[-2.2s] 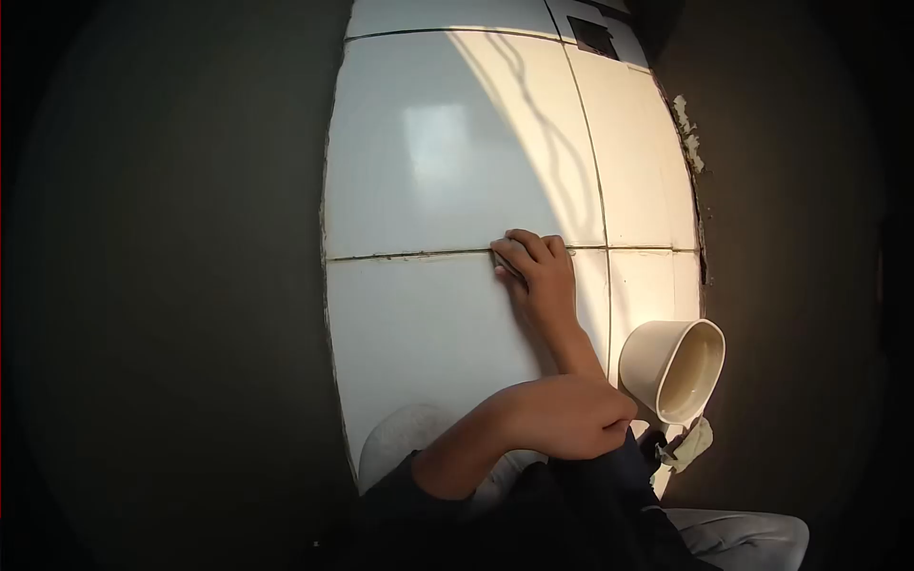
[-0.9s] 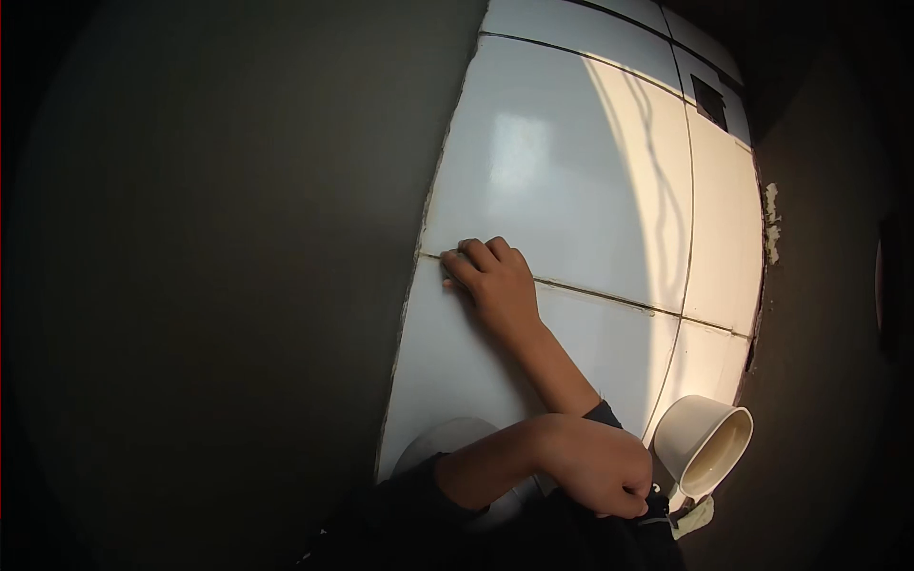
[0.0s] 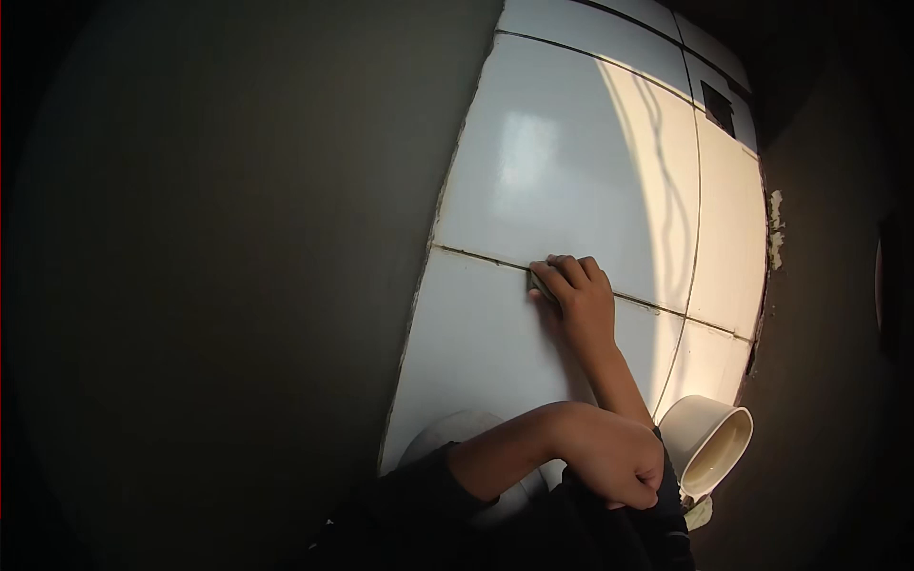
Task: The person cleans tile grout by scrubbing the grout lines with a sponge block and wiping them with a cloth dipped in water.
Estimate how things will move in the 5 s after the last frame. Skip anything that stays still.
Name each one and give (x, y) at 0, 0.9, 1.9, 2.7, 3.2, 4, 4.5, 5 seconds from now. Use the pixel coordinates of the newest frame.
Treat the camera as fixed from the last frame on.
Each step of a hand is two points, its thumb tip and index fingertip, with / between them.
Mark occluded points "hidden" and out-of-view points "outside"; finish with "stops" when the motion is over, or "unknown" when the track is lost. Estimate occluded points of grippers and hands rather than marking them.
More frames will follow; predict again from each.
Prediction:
sponge block wrapped in grey-green fabric: (541, 281) (475, 265) (437, 257) (570, 291) (532, 279) (530, 281) (553, 288) (598, 297)
right hand: (535, 288)/(539, 267) (478, 274)/(479, 258) (438, 265)/(443, 251) (565, 298)/(570, 274) (529, 288)/(533, 265) (527, 288)/(533, 269) (547, 293)/(555, 272) (597, 302)/(601, 283)

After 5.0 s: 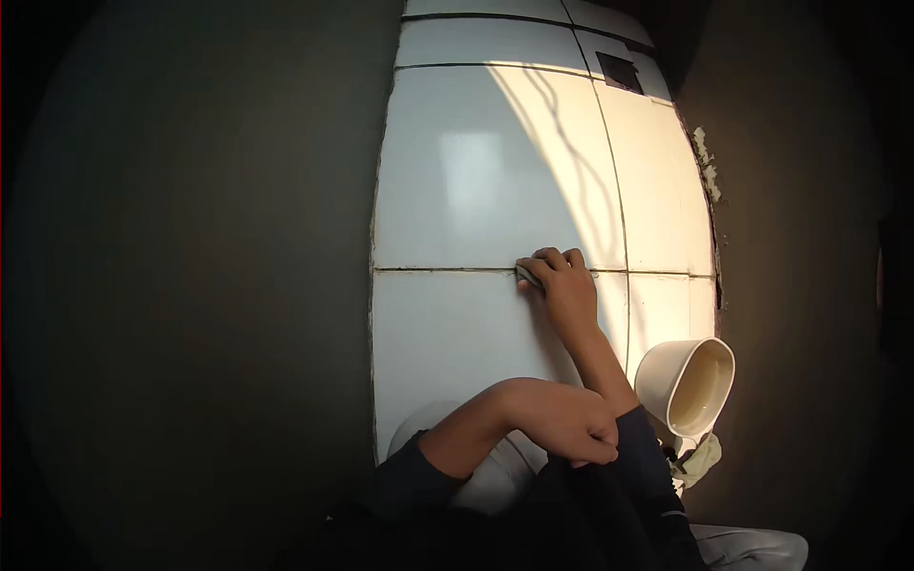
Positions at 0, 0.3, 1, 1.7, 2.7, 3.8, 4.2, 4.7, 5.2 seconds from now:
sponge block wrapped in grey-green fabric: (528, 276) (583, 306) (585, 345) stops
pale green wiping cloth: (700, 460) (700, 460) (700, 460) (775, 432) (666, 385) (673, 380) (674, 389) (721, 391) (741, 408)
cream plastic water dipper: (687, 385) (687, 385) (700, 403) (717, 419) (717, 419) (717, 419) (694, 405) (690, 397) (713, 404)
left hand: (613, 455)/(571, 458) (610, 448)/(574, 453) (610, 436)/(591, 449) (659, 436)/(670, 421) (658, 421)/(640, 425) (661, 423)/(648, 421) (663, 415)/(648, 366) (655, 411)/(650, 365) (688, 421)/(679, 376)
right hand: (525, 280)/(525, 262) (602, 294)/(580, 297) (728, 424)/(745, 405) (771, 437)/(782, 411) (663, 381)/(673, 374) (661, 391)/(673, 370) (662, 383)/(676, 369) (708, 367)/(709, 367) (754, 386)/(728, 394)

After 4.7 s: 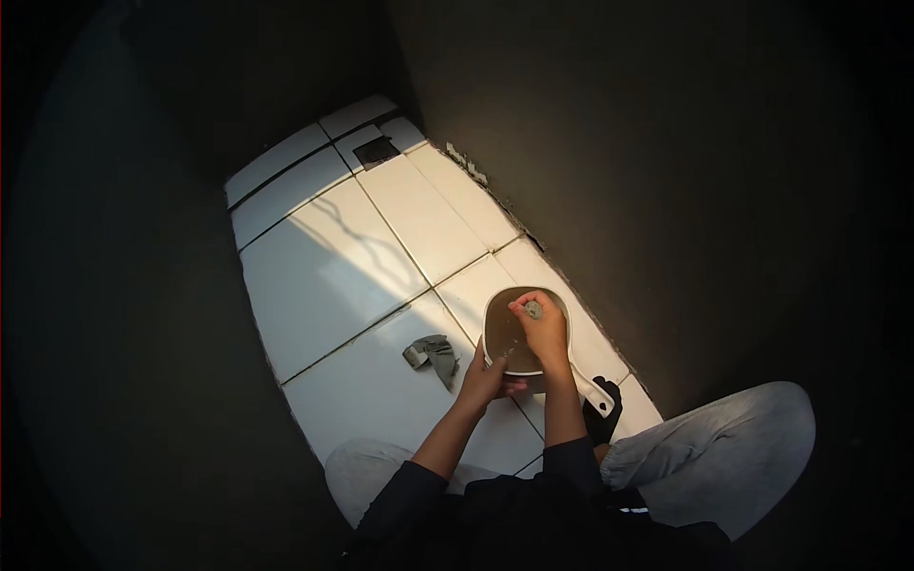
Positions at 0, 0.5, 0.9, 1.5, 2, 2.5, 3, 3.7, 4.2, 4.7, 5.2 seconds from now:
pale green wiping cloth: (533, 310) (583, 304) (593, 306) (599, 301) (496, 306) (528, 423) (477, 368) (419, 296) (447, 251) (484, 255) (469, 253)
cream plastic water dipper: (526, 333) (568, 321) (573, 313) stops
left hand: (503, 362)/(484, 335) (550, 350)/(523, 324) (564, 337)/(532, 315) (564, 344)/(529, 324) (447, 367)/(442, 361) (451, 377)/(449, 377) (431, 362)/(423, 348) (418, 357)/(409, 335) (417, 350)/(415, 337) (421, 349)/(420, 335) (423, 349)/(422, 336)
right hand: (510, 303)/(518, 302) (586, 280)/(574, 304) (608, 279)/(595, 302) (616, 274)/(605, 302) (507, 316)/(505, 292) (526, 421)/(537, 407) (481, 357)/(483, 364) (427, 287)/(431, 288) (462, 249)/(471, 240) (496, 235)/(495, 233) (482, 253)/(478, 244)

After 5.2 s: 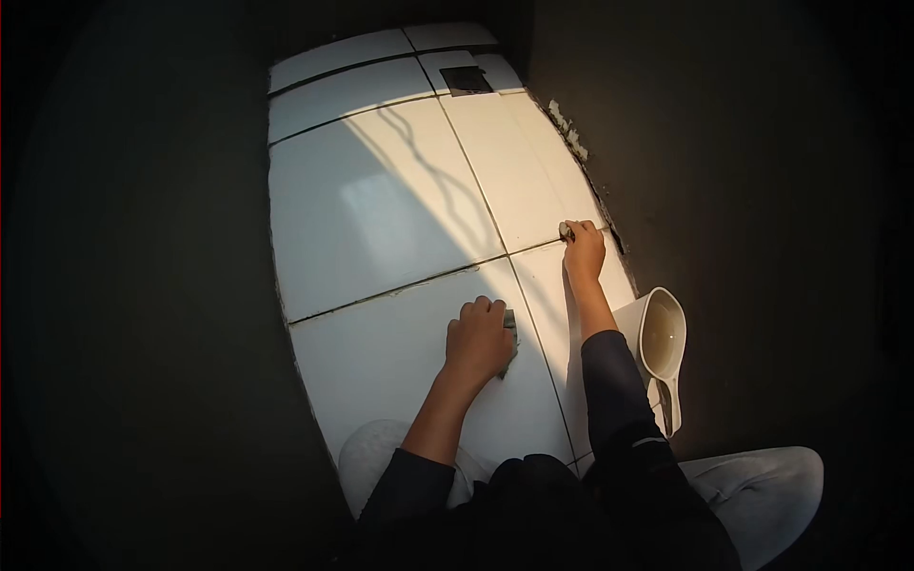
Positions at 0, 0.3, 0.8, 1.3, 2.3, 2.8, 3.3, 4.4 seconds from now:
pale green wiping cloth: (567, 233) (550, 238) (496, 252) (599, 268) (641, 331) (639, 337) (616, 345) (645, 349)
cream plastic water dipper: (654, 334) (654, 334) (654, 334) (654, 334) (651, 335) (632, 348) (632, 352) (620, 356)
left hand: (499, 331)/(498, 313) (502, 330)/(501, 312) (498, 327)/(494, 315) (494, 320)/(495, 312) (629, 367)/(630, 362) (611, 383)/(606, 381) (611, 386)/(616, 366) (516, 333)/(512, 326)
right hand: (570, 234)/(567, 223) (559, 241)/(552, 236) (510, 254)/(502, 242) (616, 256)/(607, 233) (628, 339)/(640, 318) (625, 336)/(628, 329) (611, 343)/(613, 335) (664, 323)/(644, 340)

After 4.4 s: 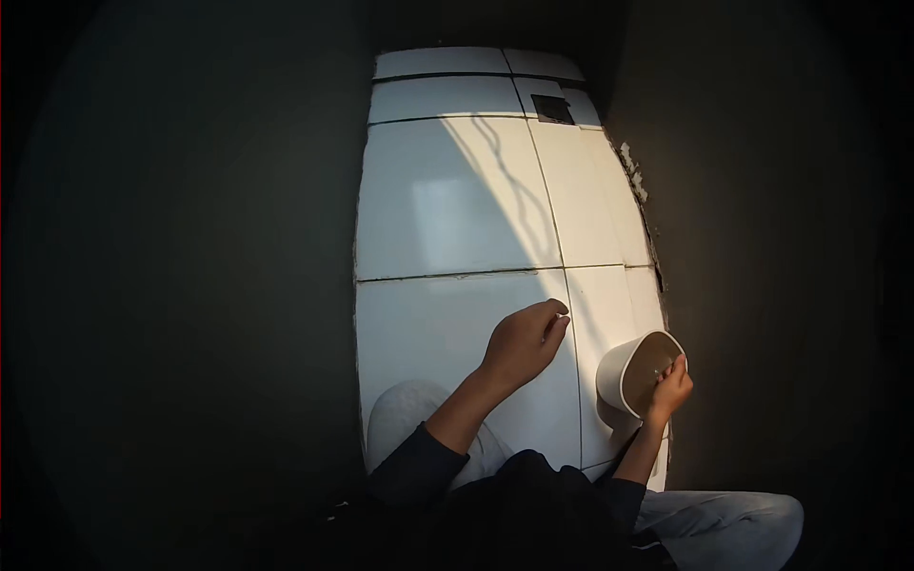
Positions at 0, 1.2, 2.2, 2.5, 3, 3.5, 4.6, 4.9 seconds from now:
pale green wiping cloth: (665, 374) (578, 262) (454, 269) (416, 272) (369, 275) (355, 279) (667, 331) (646, 374)
left hand: (564, 319)/(561, 315) (545, 359)/(523, 362) (528, 383)/(492, 398) (512, 374)/(479, 395) (505, 368)/(472, 388) (509, 375)/(476, 394) (592, 429)/(575, 444) (625, 442)/(617, 457)
right hand: (686, 353)/(666, 366) (578, 270)/(585, 256) (460, 277)/(461, 264) (423, 281)/(421, 267) (377, 283)/(375, 271) (374, 283)/(361, 276) (688, 321)/(670, 305) (643, 380)/(650, 369)

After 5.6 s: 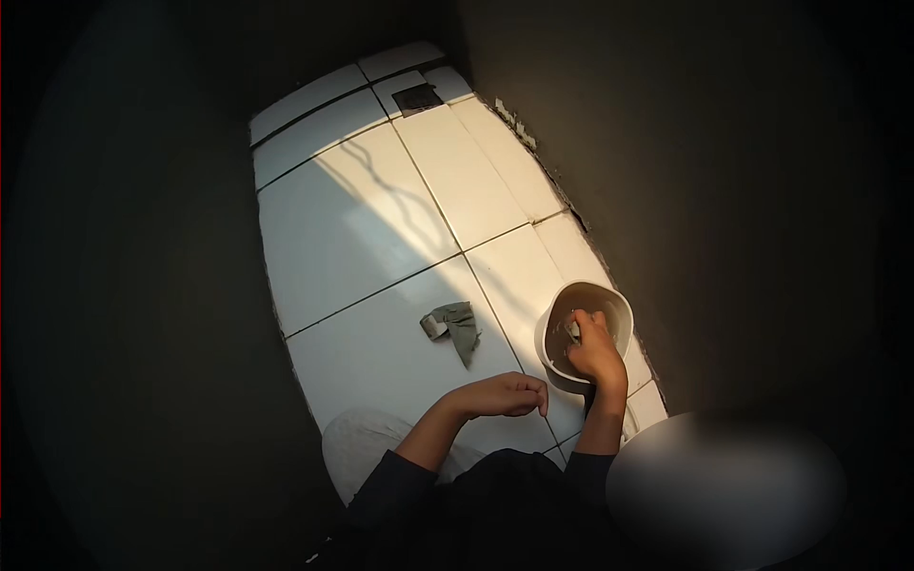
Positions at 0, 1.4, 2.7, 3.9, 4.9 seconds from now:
pale green wiping cloth: (574, 328) (604, 320) (442, 254) (284, 343) (467, 329)
left hand: (542, 403)/(542, 417) (535, 404)/(535, 420) (450, 427)/(449, 440) (389, 422)/(395, 438) (427, 425)/(423, 432)
right hand: (565, 340)/(576, 331) (594, 290)/(594, 308) (444, 269)/(441, 245) (297, 345)/(285, 347) (465, 338)/(466, 323)

